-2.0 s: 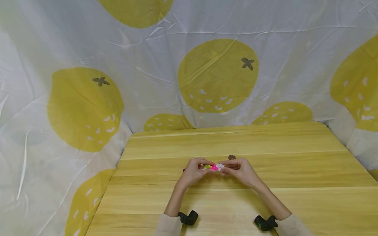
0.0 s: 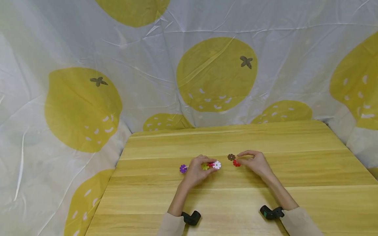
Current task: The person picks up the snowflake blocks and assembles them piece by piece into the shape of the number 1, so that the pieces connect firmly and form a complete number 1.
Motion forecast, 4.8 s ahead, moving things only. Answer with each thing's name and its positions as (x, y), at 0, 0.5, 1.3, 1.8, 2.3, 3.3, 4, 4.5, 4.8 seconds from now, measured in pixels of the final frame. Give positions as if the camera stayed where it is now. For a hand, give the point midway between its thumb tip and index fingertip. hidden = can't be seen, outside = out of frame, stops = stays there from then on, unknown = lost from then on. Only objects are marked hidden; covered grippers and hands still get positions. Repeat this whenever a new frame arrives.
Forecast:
red snowflake block: (236, 163) (237, 163) (232, 161) (227, 164) (225, 165) stops
right hand: (234, 159) (233, 165) (228, 162) (223, 164) (222, 165) stops

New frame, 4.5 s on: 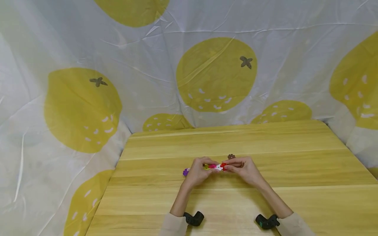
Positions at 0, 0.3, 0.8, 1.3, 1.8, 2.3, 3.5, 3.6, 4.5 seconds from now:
left hand: (216, 169) (216, 169) (219, 165) (219, 162) stops
right hand: (221, 166) (220, 165) (221, 162) (223, 159) (230, 157) (228, 159) (226, 162) stops

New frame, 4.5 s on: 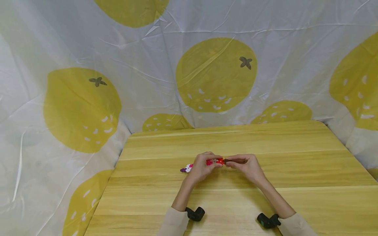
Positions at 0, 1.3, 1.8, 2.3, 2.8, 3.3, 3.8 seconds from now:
multicolored snowflake block chain: (204, 165) (209, 160) (212, 158) (218, 156) (220, 155) (220, 155) (220, 159)
red snowflake block: (220, 161) (227, 156) (227, 149) (227, 141) (224, 139) (221, 140) (220, 145)
brown snowflake block: (226, 161) (233, 156) (233, 146) (230, 137) (225, 133) (222, 136) (219, 141)
left hand: (219, 162) (209, 160) (211, 156) (214, 154) (216, 158) (217, 159) (216, 163)
right hand: (224, 162) (230, 155) (231, 152) (215, 161) (218, 158) (219, 158) (219, 161)

